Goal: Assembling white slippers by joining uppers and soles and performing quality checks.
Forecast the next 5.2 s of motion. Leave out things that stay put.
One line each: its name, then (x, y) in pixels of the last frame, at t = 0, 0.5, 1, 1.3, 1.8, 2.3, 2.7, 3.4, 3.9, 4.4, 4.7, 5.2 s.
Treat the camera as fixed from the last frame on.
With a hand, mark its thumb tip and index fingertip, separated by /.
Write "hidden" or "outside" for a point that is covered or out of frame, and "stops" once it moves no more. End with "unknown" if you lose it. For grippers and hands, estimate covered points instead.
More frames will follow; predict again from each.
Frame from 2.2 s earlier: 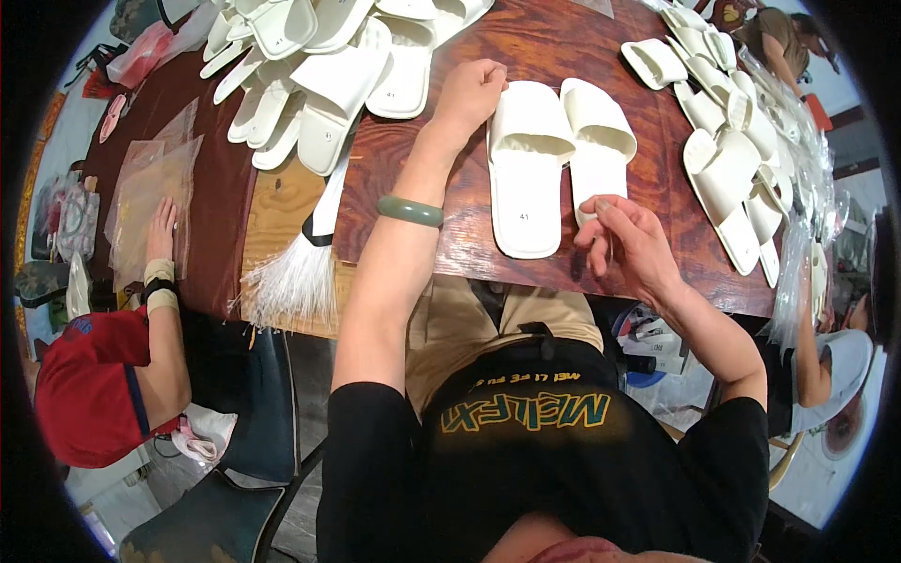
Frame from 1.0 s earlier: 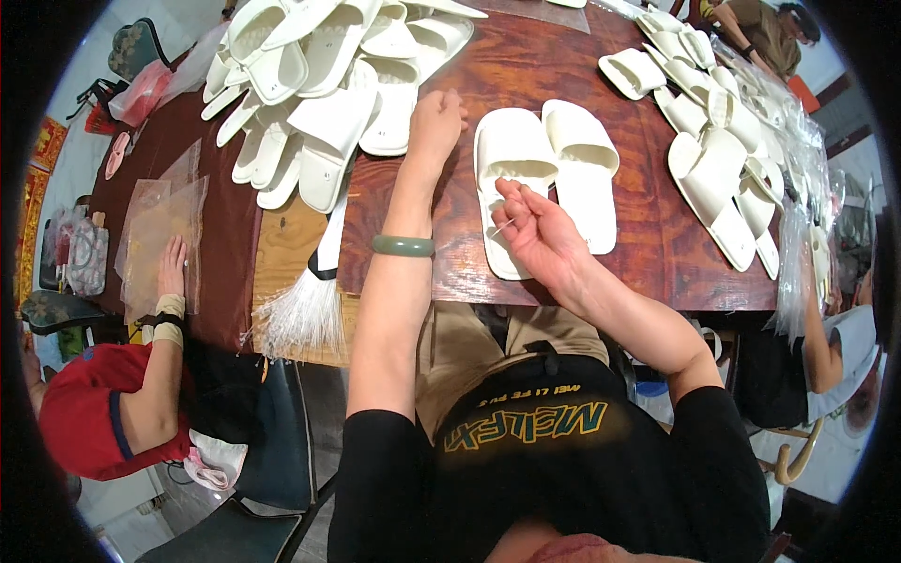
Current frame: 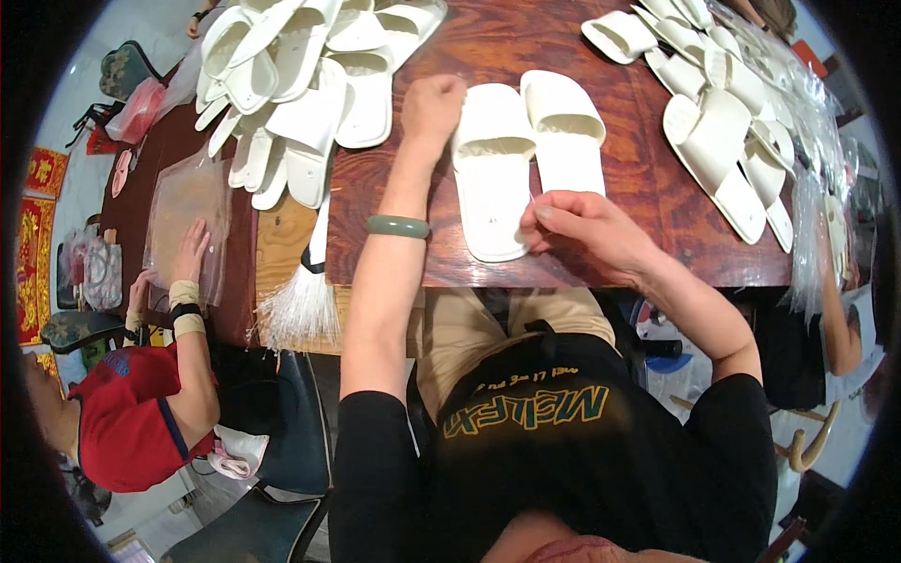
white slipper: (566, 144) (566, 144) (574, 154) (560, 147) (568, 160) (549, 149) (568, 163) stops
thin plastic tag fastener: (507, 110) (534, 73) (533, 75) (521, 70) (543, 70) (481, 37) (486, 39) (496, 42) (506, 53) (511, 57) stops
left hand: (466, 84)/(460, 84) (535, 79)/(531, 87) (530, 81)/(529, 86) (526, 77)/(528, 84) (539, 72)/(533, 79) (502, 50)/(509, 56) (508, 49)/(510, 50) (480, 54)/(486, 52) (490, 56)/(496, 52) (501, 62)/(502, 57) (494, 58)/(497, 54) (493, 57)/(501, 61)
right hand: (542, 208)/(527, 217) (607, 262)/(597, 224) (586, 241)/(578, 210) (585, 183)/(581, 163) (577, 161)/(570, 146) (564, 156)/(560, 130) (534, 66)/(524, 60) (531, 55)/(522, 46) (528, 60)/(522, 50) (530, 64)/(527, 60) stops

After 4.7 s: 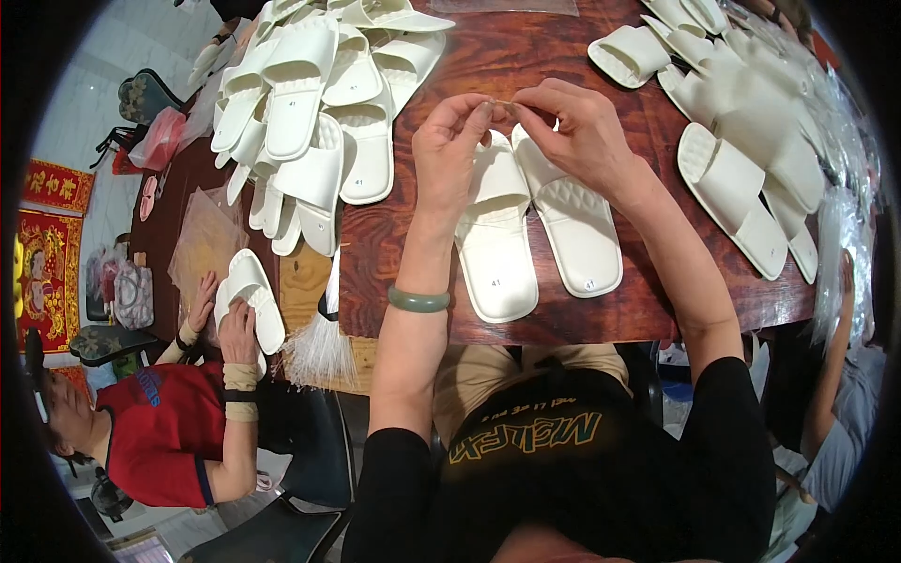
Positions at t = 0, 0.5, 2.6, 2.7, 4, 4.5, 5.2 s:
thin plastic tag fastener: (501, 103) (501, 108) (474, 114) (486, 109) (495, 103) (502, 107) (506, 113)
left hand: (486, 107)/(490, 100) (485, 105)/(495, 107) (458, 95)/(496, 102) (464, 97)/(494, 104) (479, 103)/(487, 104) (495, 112)/(502, 111) (501, 115)/(507, 114)
right hand: (523, 112)/(522, 107) (522, 115)/(519, 111) (490, 132)/(484, 127) (489, 121)/(484, 121) (512, 108)/(508, 100) (514, 111)/(509, 102) (512, 109)/(515, 93)

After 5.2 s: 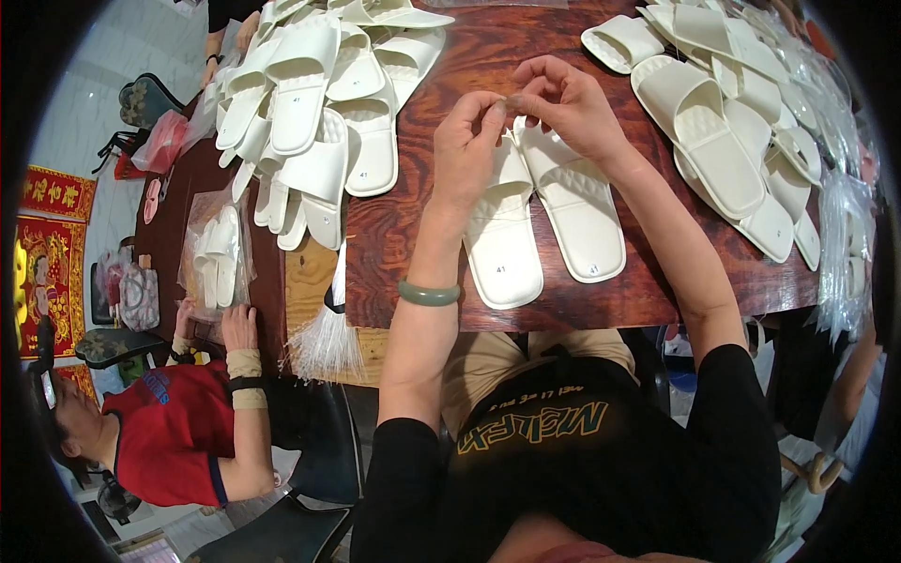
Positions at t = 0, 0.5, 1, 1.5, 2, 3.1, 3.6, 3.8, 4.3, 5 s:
white slipper: (501, 222) (501, 222) (501, 222) (467, 184) (315, 139) (271, 238) (268, 251) stops
white slipper: (576, 201) (576, 201) (576, 201) (554, 190) (443, 139) (291, 231) stops
white slipper: (701, 134) (701, 134) (701, 134) (701, 134) (701, 134) (701, 134) (701, 134) (701, 134) (658, 154) (518, 204)
white slipper: (729, 39) (729, 39) (729, 39) (729, 39) (729, 39) (729, 39) (729, 39) (725, 36) (704, 59) (604, 195)
left hand: (500, 105)/(506, 104) (420, 95)/(421, 82) (542, 348)/(534, 311) (525, 172)/(510, 188) (368, 139)/(372, 147) (251, 262)/(257, 253) (452, 295)/(468, 291) (646, 221)/(620, 214) (622, 132)/(601, 144) (470, 217)/(477, 202)
right hand: (511, 98)/(514, 83) (538, 85)/(541, 90) (552, 83)/(552, 98) (560, 75)/(557, 90) (555, 87)/(555, 102) (533, 92)/(537, 94) (606, 64)/(601, 51) (723, 47)/(729, 42) (689, 68)/(701, 70) (553, 207)/(553, 198)

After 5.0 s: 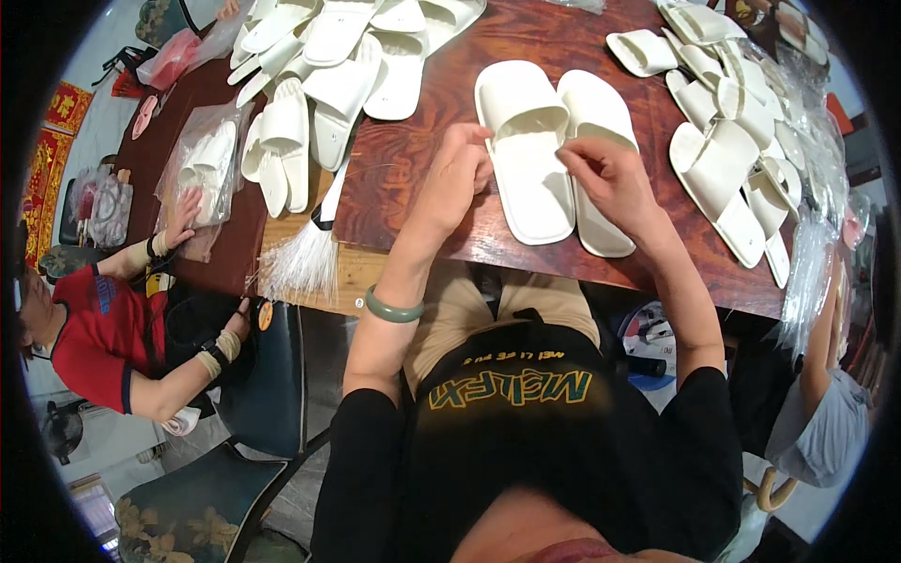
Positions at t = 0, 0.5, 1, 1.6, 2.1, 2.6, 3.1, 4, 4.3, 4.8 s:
thin plastic tag fastener: hidden (524, 172) (525, 195) (511, 181) (486, 179) (485, 182) hidden hidden (591, 66) (581, 73)
left hand: (479, 152)/(486, 143) (524, 189)/(523, 173) (531, 157)/(542, 158) (477, 105)/(470, 115) (453, 53)/(441, 81) (478, 77)/(467, 83) (481, 76)/(474, 79) (539, 51)/(538, 52) (587, 68)/(584, 72) (582, 74)/(581, 81)
right hand: (557, 154)/(557, 150) (527, 151)/(523, 158) (555, 214)/(536, 194) (539, 174)/(538, 164) (526, 149)/(527, 140) (527, 152)/(524, 139) (552, 195)/(541, 175) (601, 192)/(601, 210) (603, 155)/(610, 171) (604, 148)/(611, 153)

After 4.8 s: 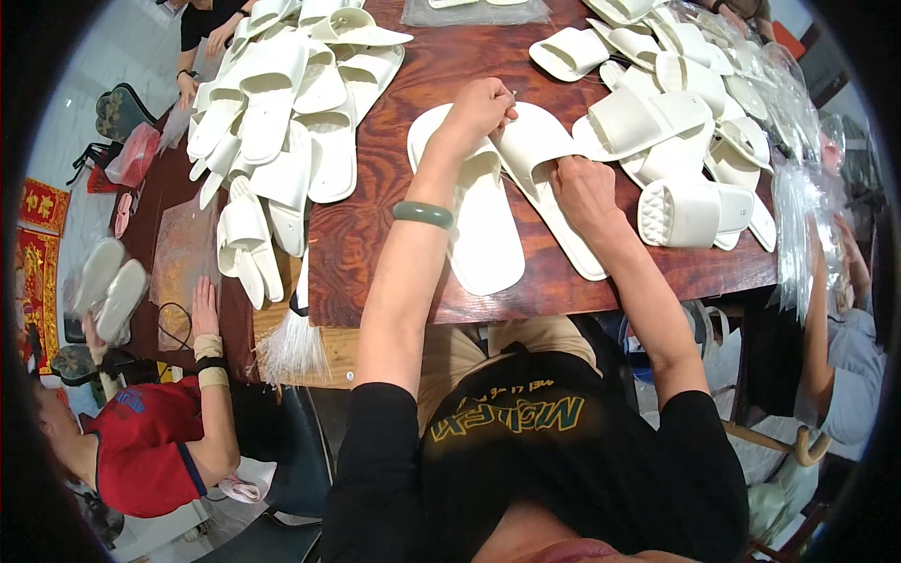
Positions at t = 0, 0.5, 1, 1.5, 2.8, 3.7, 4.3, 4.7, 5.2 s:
white slipper: (553, 183) (554, 181) (525, 169) stops
thin plastic tag fastener: (512, 96) (521, 101) (481, 104) (449, 92) (453, 97) (464, 104) (453, 101) stops
left hand: (513, 97)/(514, 105) (523, 107)/(523, 114) (461, 88)/(466, 90) (437, 89)/(444, 91) (442, 96)/(449, 98) (462, 108)/(463, 111) (444, 99)/(455, 105) stops
right hand: (553, 169)/(562, 171) (553, 165)/(560, 172) (497, 109)/(502, 96) (464, 98)/(463, 90) (461, 101)/(461, 94) (471, 101)/(470, 96) (466, 101)/(464, 99) stops

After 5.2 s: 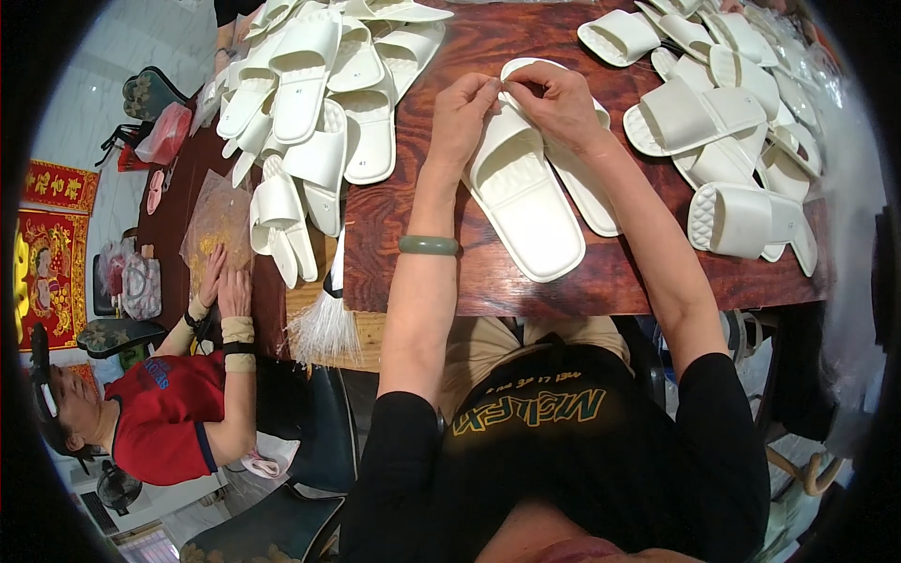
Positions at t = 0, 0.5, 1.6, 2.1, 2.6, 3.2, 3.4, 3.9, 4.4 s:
white slipper: (522, 190) (522, 190) (522, 190) (522, 190) (522, 190) (489, 175) (459, 188) (470, 175) (475, 183)
white slipper: (574, 160) (574, 160) (574, 160) (574, 160) (574, 160) (562, 146) (533, 160) (537, 141) (539, 145)
stack of clear plastic bags: (852, 225) (852, 225) (852, 225) (617, 277) hidden hidden hidden hidden hidden
left hand: (495, 82)/(503, 89) (504, 85)/(509, 93) (473, 89)/(479, 81) (359, 161)/(327, 145) (188, 334)/(180, 180) (552, 168)/(502, 158) (527, 150)/(478, 157) (510, 136)/(501, 152) (515, 139)/(506, 150)
right hand: (511, 86)/(511, 81) (517, 88)/(515, 80) (602, 140)/(603, 108) (721, 392)/(732, 349) (388, 234)/(308, 205) (560, 114)/(564, 90) (553, 135)/(556, 105) (579, 96)/(572, 100) (586, 91)/(574, 100)

